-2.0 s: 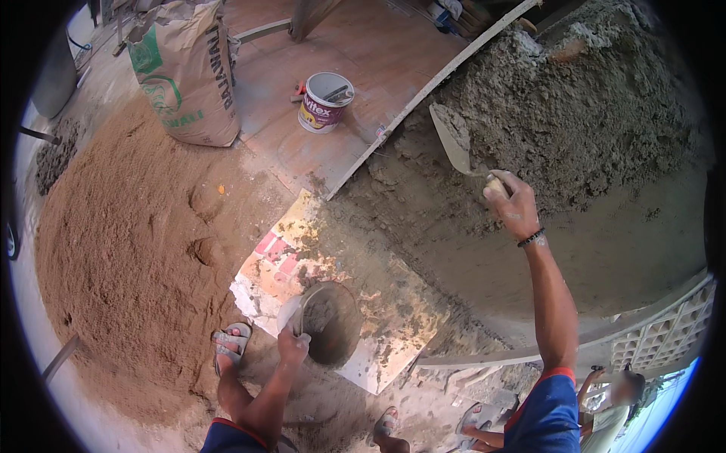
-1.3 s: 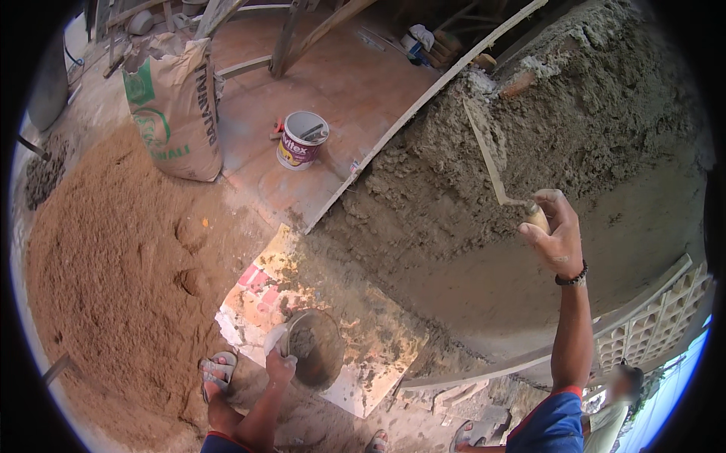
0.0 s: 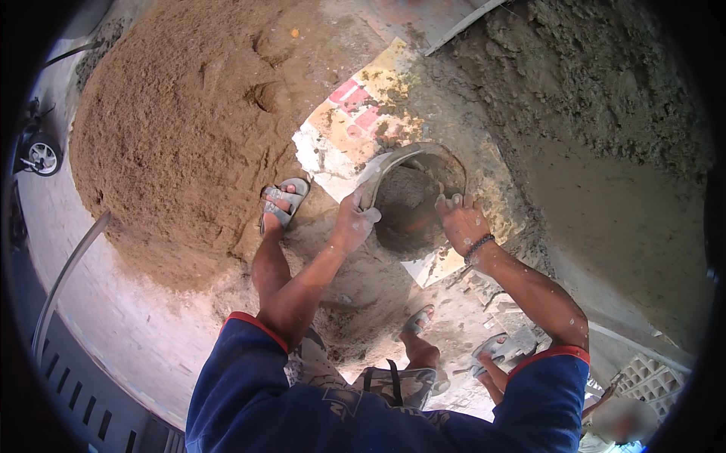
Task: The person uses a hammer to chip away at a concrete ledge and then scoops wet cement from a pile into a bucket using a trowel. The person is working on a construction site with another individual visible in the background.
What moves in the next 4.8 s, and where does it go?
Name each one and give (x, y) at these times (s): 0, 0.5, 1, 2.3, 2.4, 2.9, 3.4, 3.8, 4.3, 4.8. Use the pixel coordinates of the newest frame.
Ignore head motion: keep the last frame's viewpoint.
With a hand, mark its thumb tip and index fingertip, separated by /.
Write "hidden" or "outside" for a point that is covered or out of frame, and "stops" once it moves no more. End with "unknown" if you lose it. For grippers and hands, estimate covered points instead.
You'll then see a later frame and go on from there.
metal trowel with wooden handle: (429, 183) (443, 199) (416, 204) (471, 104) (468, 89) (510, 69) (510, 98) (584, 56) (477, 77) (539, 50)
white mortar bucket: (413, 202) (422, 210) (417, 196) (385, 168) (386, 170) (383, 167) (386, 173) stops
left hand: (374, 212)/(378, 180) (388, 224)/(393, 189) (377, 213)/(378, 179) (349, 190)/(349, 161) (350, 192)/(350, 162) (349, 189)/(349, 165) (352, 191)/(349, 165) (354, 197)/(349, 171) (352, 200)/(353, 176) (353, 197)/(355, 175)
right hand: (452, 220)/(445, 202) (465, 233)/(462, 222) (440, 234)/(444, 216) (490, 138)/(497, 128) (488, 120)/(495, 111) (527, 109)/(534, 101) (549, 147)/(561, 127) (591, 102)/(593, 94) (499, 108)/(503, 99) (561, 93)/(567, 82)

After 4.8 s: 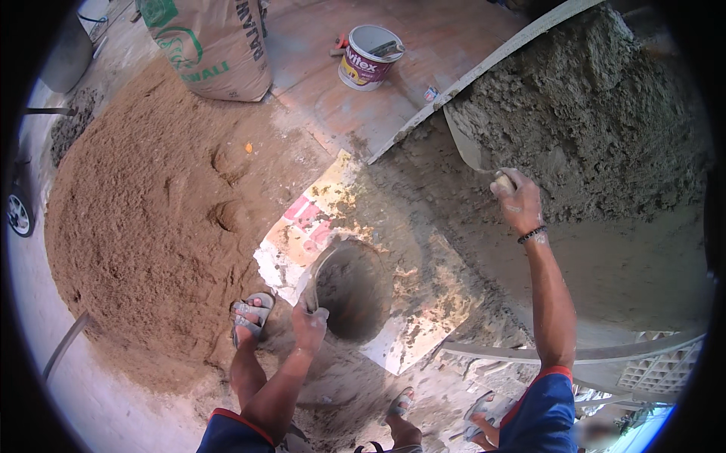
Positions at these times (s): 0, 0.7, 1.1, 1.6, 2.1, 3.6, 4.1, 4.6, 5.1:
metal trowel with wooden handle: (472, 149) (546, 145) (563, 173) (519, 178) (510, 166) (379, 283) (410, 292) (371, 306) (429, 260)
white mortar bucket: (348, 291) (353, 291) (349, 287) (351, 288) (349, 290) (366, 301) (387, 305) (376, 299) (360, 280)
left hand: (319, 313)/(318, 293) (323, 310)/(322, 288) (321, 300)/(319, 283) (323, 303)/(316, 281) (321, 309)/(318, 295) (330, 319)/(330, 292) (353, 327)/(351, 296) (343, 325)/(338, 296) (331, 307)/(323, 280)
right hand: (495, 186)/(500, 172) (562, 199)/(577, 178) (559, 235)/(545, 196) (529, 226)/(529, 212) (524, 226)/(530, 202) (398, 301)/(398, 289) (426, 323)/(426, 310) (390, 331)/(393, 317) (453, 299)/(456, 279)

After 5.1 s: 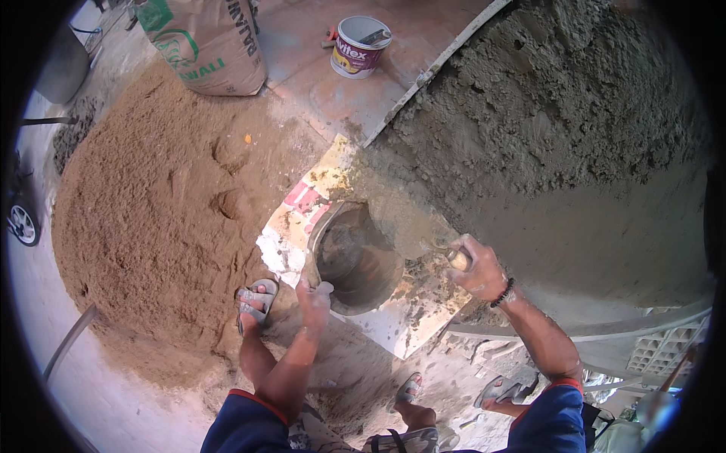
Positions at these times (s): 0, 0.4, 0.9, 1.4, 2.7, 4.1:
metal trowel with wooden handle: (422, 232) (472, 123) (461, 186) (471, 122) (445, 130) (507, 94)
left hand: (328, 284)/(320, 258) (327, 282)/(323, 258) (326, 289)/(323, 267) (321, 284)/(313, 261) (327, 288)/(321, 265) (329, 297)/(324, 274)
right hand: (448, 270)/(451, 250) (508, 149)/(508, 143) (473, 219)/(477, 222) (496, 153)/(497, 137) (463, 161)/(468, 147) (520, 137)/(523, 127)

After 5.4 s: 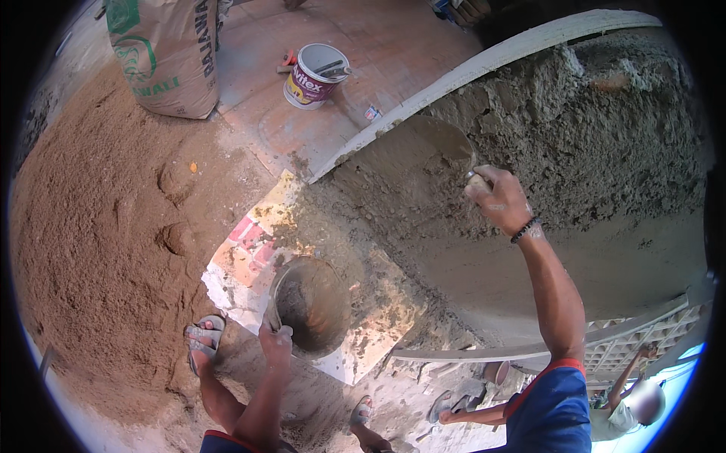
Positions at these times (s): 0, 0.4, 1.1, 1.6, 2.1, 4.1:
metal trowel with wooden handle: (451, 151) (542, 110) (408, 323) (487, 329) (464, 353) (514, 129)
white mortar bucket: (309, 307) (308, 299) (335, 332) (446, 368) (506, 374) (296, 352)
left hand: (284, 330)/(277, 309) (283, 323)/(277, 305) (296, 362)/(286, 328) (393, 405)/(389, 356) (482, 393)/(502, 348) (251, 400)/(227, 364)
right hand: (472, 190)/(474, 176) (573, 149)/(572, 157) (417, 340)/(416, 324) (505, 356)/(504, 337) (473, 381)/(469, 366) (537, 176)/(539, 163)

